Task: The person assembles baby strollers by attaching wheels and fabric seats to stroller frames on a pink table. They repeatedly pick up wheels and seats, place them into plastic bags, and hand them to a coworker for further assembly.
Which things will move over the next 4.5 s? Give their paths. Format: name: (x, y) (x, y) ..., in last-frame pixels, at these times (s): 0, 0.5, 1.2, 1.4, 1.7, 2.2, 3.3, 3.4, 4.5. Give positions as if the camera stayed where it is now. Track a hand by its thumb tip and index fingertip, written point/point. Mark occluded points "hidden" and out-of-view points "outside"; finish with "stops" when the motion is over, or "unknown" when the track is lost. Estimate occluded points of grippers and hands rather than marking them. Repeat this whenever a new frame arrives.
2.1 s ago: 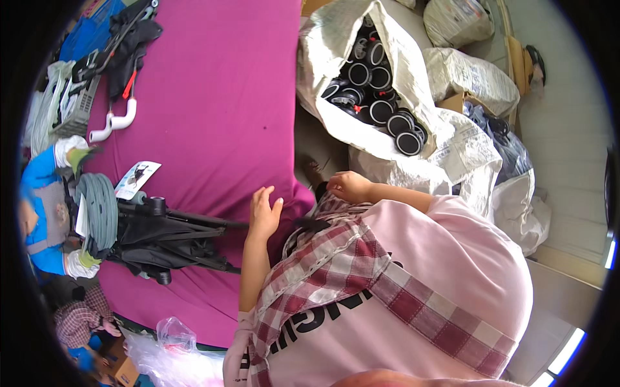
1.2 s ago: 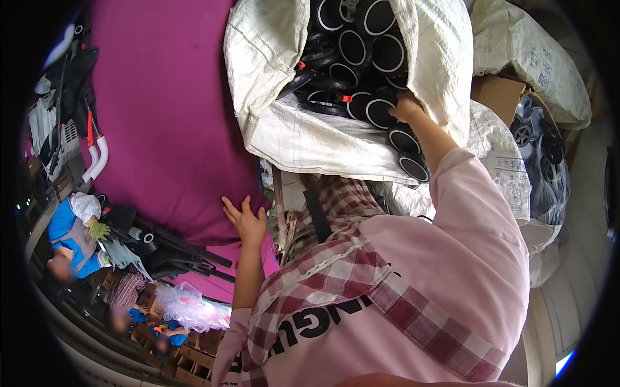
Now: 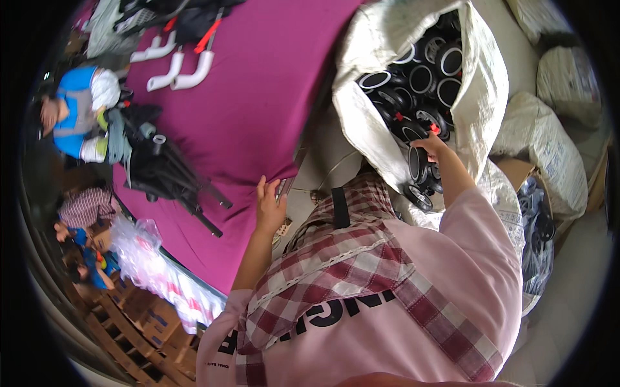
black double wheel with red brake: (418, 131) (190, 267) (200, 222) (197, 221) (195, 233) stops
black double wheel with red brake: (434, 121) (213, 213) (205, 193) (213, 178) (197, 194) (193, 204) stops
clear plastic bag with red print: hidden hidden hidden hidden hidden (184, 281) (190, 291) (190, 292) (157, 311)
left hand: (284, 197)/(277, 180) (215, 253)/(183, 255) (209, 227)/(194, 226) (212, 228)/(195, 227) (205, 230)/(193, 229) (193, 272)/(189, 278) (209, 290)/(212, 290) (210, 291)/(214, 292) (181, 290)/(162, 281)
right hand: (412, 144)/(419, 137) (243, 230)/(212, 231) (216, 186)/(208, 169) (211, 179)/(215, 162) (215, 220)/(195, 219) (167, 215)/(156, 213) (164, 237)/(151, 233) (163, 237)/(150, 232) (158, 276)/(153, 278)

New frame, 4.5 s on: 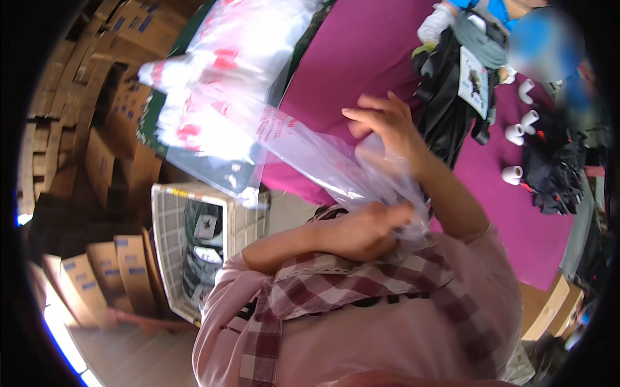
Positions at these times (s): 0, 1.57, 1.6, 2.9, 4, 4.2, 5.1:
black folded stroller frame with white handles: (555, 174) (555, 174) (555, 174) (555, 174) (555, 174) (555, 174) (523, 221)
clear plastic bag with red print: (310, 155) (243, 254) (245, 253) (406, 113) stops
left hand: (385, 233)/(417, 218) (201, 272)/(178, 252) (197, 268)/(173, 248) (466, 47)/(464, 26) (420, 141)/(434, 132) (466, 142)/(479, 139) (432, 132)/(442, 124)
right hand: (363, 140)/(352, 120) (266, 310)/(271, 286) (278, 313)/(288, 289) (486, 111)/(482, 110) (435, 218)/(434, 221) (496, 190)/(494, 192) (439, 216)/(435, 218)

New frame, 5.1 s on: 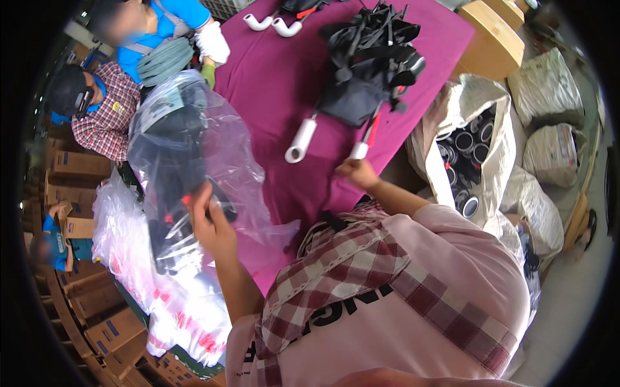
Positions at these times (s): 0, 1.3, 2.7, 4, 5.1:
black folded stroller frame with white handles: (366, 68) (346, 78) (335, 94) (257, 97) (257, 97)
left hand: (212, 200)/(209, 187) (300, 113)/(293, 103) (261, 193)/(246, 198) (331, 330)/(329, 327) (322, 350)/(324, 348)
right hand: (339, 168)/(341, 171) (294, 178)/(294, 168) (413, 107)/(411, 117) (270, 332)/(266, 334) (253, 340)/(249, 345)

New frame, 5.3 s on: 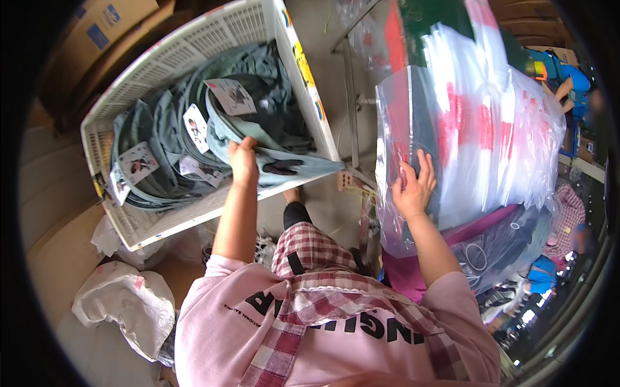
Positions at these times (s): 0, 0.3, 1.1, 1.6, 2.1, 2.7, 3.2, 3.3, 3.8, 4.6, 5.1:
gray-green fabric canopy with tag: (254, 131) (489, 361) (480, 359) (478, 351) (491, 379) outside (464, 341) (467, 339) (476, 348) (492, 332) (494, 324)
left hand: (252, 141)/(250, 138) (418, 276)/(433, 269) (442, 328)/(463, 320) (434, 328)/(452, 322) (453, 384)/outside (451, 373)/(455, 384) (459, 295)/(454, 278) (462, 296)/(457, 280) (475, 294)/(476, 274) (487, 308)/(500, 299) (495, 304)/(502, 298)
right hand: (403, 179)/(403, 163) (472, 226)/(453, 208) (429, 336)/(425, 323) (461, 306)/(469, 302) (463, 382)/(469, 379) (443, 377)/(449, 374) (430, 337)/(428, 344) (433, 340)/(432, 345) (445, 355)/(444, 361) (472, 336)/(472, 336) (480, 322)/(484, 319)

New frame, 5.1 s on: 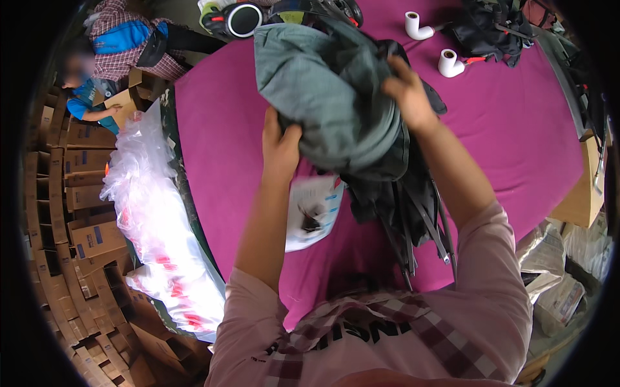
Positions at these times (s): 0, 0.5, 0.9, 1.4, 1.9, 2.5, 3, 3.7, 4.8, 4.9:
black folded stroller frame with white handles: (397, 184) (397, 184) (397, 184) (397, 184) (397, 184) (397, 184) (397, 184) (397, 184) (370, 187) (371, 189)
gray-green fabric canopy with tag: (334, 97) (356, 52) (328, 62) stops
black double wheel with red brake: hidden hidden hidden hidden hidden (528, 270) (509, 279) (460, 299) (363, 269) (362, 270)
black double wheel with red brake: hidden hidden hidden hidden hidden hidden hidden (491, 299) (417, 269) (417, 270)
left hand: (293, 127)/(280, 97) (328, 65)/(302, 45) (330, 136)/(316, 111) (429, 299)/(435, 290) (460, 294)/(467, 284) (441, 293)/(447, 281) (431, 299)/(436, 285) (399, 332)/(400, 325) (362, 290)/(342, 276) (362, 289)/(338, 273)
right hand: (384, 85)/(383, 58) (408, 31)/(411, 28) (480, 201)/(473, 204) (408, 318)/(414, 299) (475, 309)/(475, 304) (524, 274)/(532, 276) (513, 252)/(522, 243) (477, 299)/(489, 292) (422, 279)/(423, 264) (422, 278)/(422, 264)

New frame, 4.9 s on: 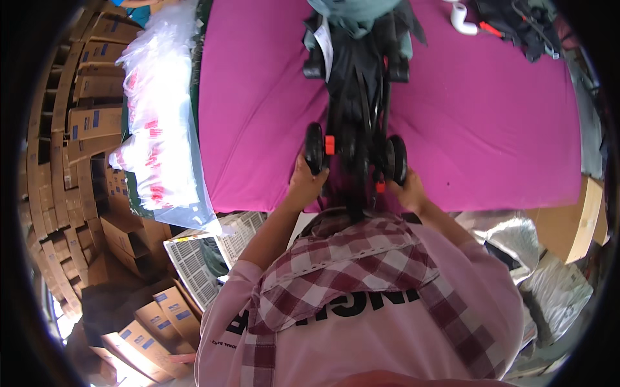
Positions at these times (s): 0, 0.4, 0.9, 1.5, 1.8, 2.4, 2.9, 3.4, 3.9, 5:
black folded stroller frame with white handles: (358, 77) (373, 62) (363, 71) (336, 80) (349, 80) stops
black double wheel with red brake: (329, 148) (314, 145) stops
black double wheel with red brake: (384, 162) (388, 161) (355, 171) (316, 174) (333, 170) (343, 188) (343, 188) (343, 188) (343, 188) hidden
clear plastic bag with red print: hidden (172, 131) (172, 131) (172, 131) (171, 142) (185, 156) (248, 199) (220, 213) (245, 217) (207, 247)
left hand: (324, 173)/(306, 150) (301, 155)/(295, 131) (190, 150)/(177, 147) (190, 161)/(177, 163) (177, 164)/(178, 168) (196, 194)/(196, 189) (233, 212)/(236, 209) (254, 233)/(250, 226) (212, 252)/(204, 238) (209, 280)/(200, 268)
right hand: (388, 180)/(391, 168) (399, 175)/(413, 162) (366, 180)/(379, 158) (314, 173)/(311, 155) (332, 183)/(331, 169) (290, 123)/(281, 114) (301, 169)/(294, 162) (249, 204)/(246, 196) (264, 166)/(246, 153) (193, 185)/(194, 181)

